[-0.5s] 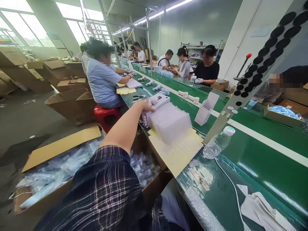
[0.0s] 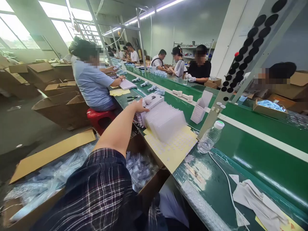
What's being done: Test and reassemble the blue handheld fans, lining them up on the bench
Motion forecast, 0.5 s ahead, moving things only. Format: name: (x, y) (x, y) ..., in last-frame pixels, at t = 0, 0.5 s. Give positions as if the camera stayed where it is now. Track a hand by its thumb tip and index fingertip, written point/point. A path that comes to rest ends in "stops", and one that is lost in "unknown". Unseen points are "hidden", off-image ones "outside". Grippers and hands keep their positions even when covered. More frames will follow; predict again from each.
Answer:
left hand: (150, 111)/(141, 98) (157, 104)/(149, 95)

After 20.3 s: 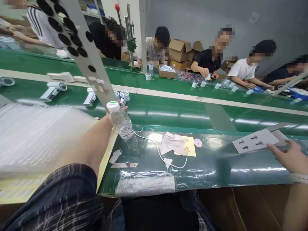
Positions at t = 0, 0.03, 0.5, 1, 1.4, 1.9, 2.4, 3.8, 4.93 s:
light blue handheld fan: hidden hidden hidden hidden (168, 131) (161, 142) (160, 147) (162, 150) (162, 151)
light blue handheld fan: hidden hidden hidden hidden (185, 137) (183, 143) (172, 144) (174, 147) (172, 138)

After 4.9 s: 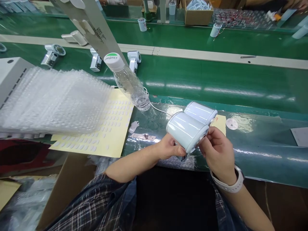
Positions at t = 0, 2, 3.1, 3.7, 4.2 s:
light blue handheld fan: (184, 133) (184, 137) (185, 138) (174, 128) (175, 125)
light blue handheld fan: (201, 117) (200, 119) (206, 135) (194, 131) (194, 125)
left hand: (186, 149)/(190, 145) (186, 150)/(195, 143) (174, 138)/(191, 145) (166, 117)/(182, 133) (164, 115)/(182, 131)
right hand: (197, 133)/(202, 140) (197, 139)/(201, 142) (210, 138)/(213, 147) (250, 149)/(262, 145) unknown

